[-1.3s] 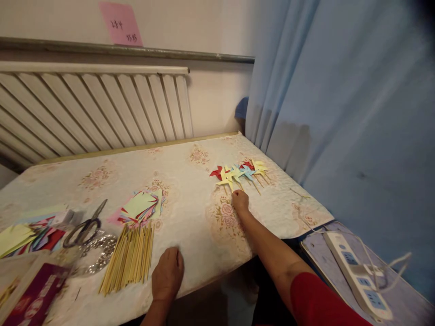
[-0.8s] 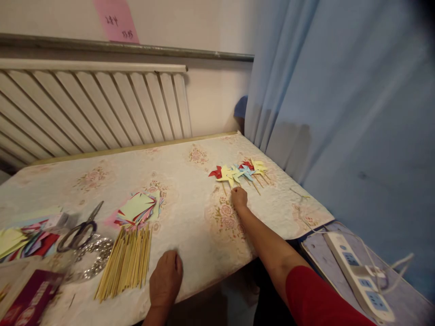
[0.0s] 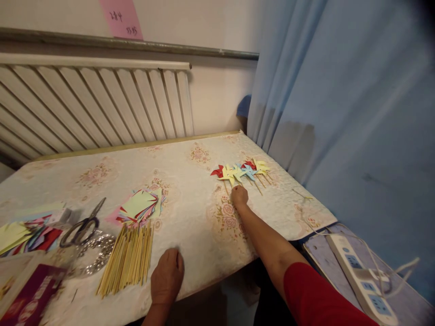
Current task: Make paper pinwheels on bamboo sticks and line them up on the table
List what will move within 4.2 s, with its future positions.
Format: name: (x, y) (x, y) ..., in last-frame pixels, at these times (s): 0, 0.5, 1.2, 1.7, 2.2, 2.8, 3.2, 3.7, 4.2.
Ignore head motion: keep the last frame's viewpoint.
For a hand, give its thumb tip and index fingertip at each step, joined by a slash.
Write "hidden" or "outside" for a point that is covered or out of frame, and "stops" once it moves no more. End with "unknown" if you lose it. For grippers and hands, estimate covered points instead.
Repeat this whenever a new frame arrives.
left hand: (178, 254)/(178, 257) (178, 255)/(178, 258) (178, 255)/(179, 257) (177, 259)/(180, 260) (178, 260)/(181, 261) (179, 257)/(181, 259) (173, 256)/(176, 257) (165, 250)/(168, 253) (163, 249)/(166, 252)
right hand: (235, 189)/(233, 190) (236, 189)/(233, 191) (235, 214)/(230, 214) (224, 236)/(221, 236) (222, 238)/(222, 237) (222, 239)/(222, 236) (210, 228)/(213, 229) (145, 216)/(144, 215) (144, 216)/(141, 216)

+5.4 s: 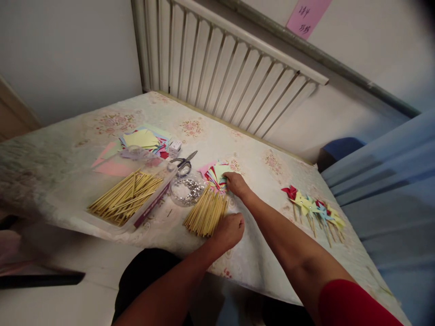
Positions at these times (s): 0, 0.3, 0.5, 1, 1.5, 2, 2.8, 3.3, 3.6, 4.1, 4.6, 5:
pale green paper square with diagonal cuts: (222, 172) (222, 171) (228, 167) (236, 164) (249, 168) (251, 200) (252, 214) (249, 219) (250, 220) (249, 221) (248, 221) (247, 215)
left hand: (240, 223)/(241, 228) (240, 222)/(241, 227) (239, 221)/(241, 226) (237, 217)/(239, 221) (240, 214)/(241, 215) (243, 203)/(242, 201) (252, 217)/(252, 206) (254, 219)/(255, 208) (254, 219)/(255, 210) (254, 219)/(251, 210) (253, 217)/(253, 214) (248, 212)/(249, 208)
right hand: (228, 180)/(222, 179) (227, 173)/(225, 176) (234, 168)/(231, 168) (245, 163)/(240, 161) (259, 168)/(258, 174) (262, 197)/(260, 196) (267, 206)/(269, 212) (265, 208)/(266, 217) (270, 207)/(268, 220) (260, 210)/(260, 216) (264, 207)/(265, 219) (258, 212)/(254, 218)

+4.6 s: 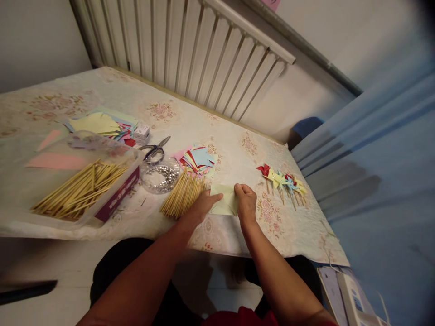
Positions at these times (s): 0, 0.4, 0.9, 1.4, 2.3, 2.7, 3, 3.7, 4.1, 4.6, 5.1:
pale green paper square with diagonal cuts: (224, 199) (223, 194) (223, 194) (226, 195) (240, 189) (238, 190) (239, 190) (239, 190) (238, 190) stops
right hand: (237, 185)/(238, 195) (231, 190)/(228, 196) (228, 193)/(226, 196) (231, 193)/(228, 191) (241, 188)/(241, 187) (239, 188)/(238, 190) (240, 188)/(239, 190) (242, 189)/(242, 189) (239, 189)/(239, 186) (239, 188)/(239, 183) (235, 189)/(235, 183)

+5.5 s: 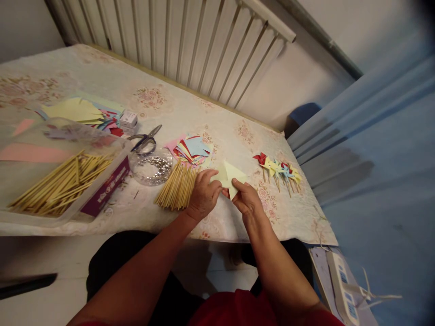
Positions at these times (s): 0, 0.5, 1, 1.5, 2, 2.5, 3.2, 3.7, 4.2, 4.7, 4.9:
pale green paper square with diagonal cuts: (229, 178) (227, 178) (225, 178) (224, 178) (224, 179) (225, 179) (219, 177) (216, 180) (221, 186) stops
left hand: (220, 187)/(221, 189) (218, 185)/(217, 188) (217, 187)/(216, 189) (216, 187)/(214, 190) (216, 187)/(214, 191) (215, 183)/(212, 184) (219, 185)/(217, 183) (216, 181)/(216, 176) (221, 188)/(221, 184) stops
right hand: (231, 179)/(230, 172) (227, 182)/(228, 175) (225, 183)/(226, 177) (222, 185)/(225, 179) (221, 184)/(224, 179) (222, 183)/(225, 177) (220, 179)/(223, 174) (221, 182)/(221, 176) (224, 188)/(223, 185) stops

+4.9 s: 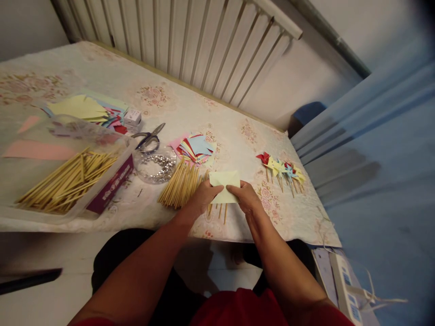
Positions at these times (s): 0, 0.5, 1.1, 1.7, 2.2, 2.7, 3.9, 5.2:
pale green paper square with diagonal cuts: (224, 186) (221, 183) (222, 185) (221, 185) (222, 184) (222, 184) (221, 183) (230, 193)
left hand: (226, 188)/(226, 183) (222, 183)/(223, 176) (223, 185)/(223, 179) (226, 187)/(228, 181) (227, 187)/(227, 183) (226, 187)/(228, 184) (227, 187)/(227, 184) (229, 195)/(232, 191)
right hand: (227, 186)/(226, 184) (242, 192)/(241, 192) (236, 196)/(234, 191) (230, 197)/(226, 191) (229, 196)/(228, 198) (229, 192)/(230, 195) (228, 189)/(229, 194) (230, 194)/(228, 188)

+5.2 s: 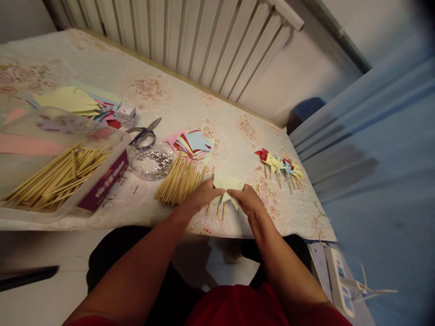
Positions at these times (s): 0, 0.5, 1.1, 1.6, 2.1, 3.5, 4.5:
left hand: (227, 192)/(230, 188) (226, 181)/(228, 185) (227, 184)/(225, 181) (225, 185)/(223, 182) (224, 183)/(222, 180) (227, 189)/(224, 190) (227, 191)/(223, 191)
right hand: (227, 191)/(226, 185) (230, 188)/(228, 183) (227, 184)/(225, 183) (225, 184)/(223, 181) (226, 184)/(225, 182) (232, 191)/(233, 196) (231, 191)/(232, 196)

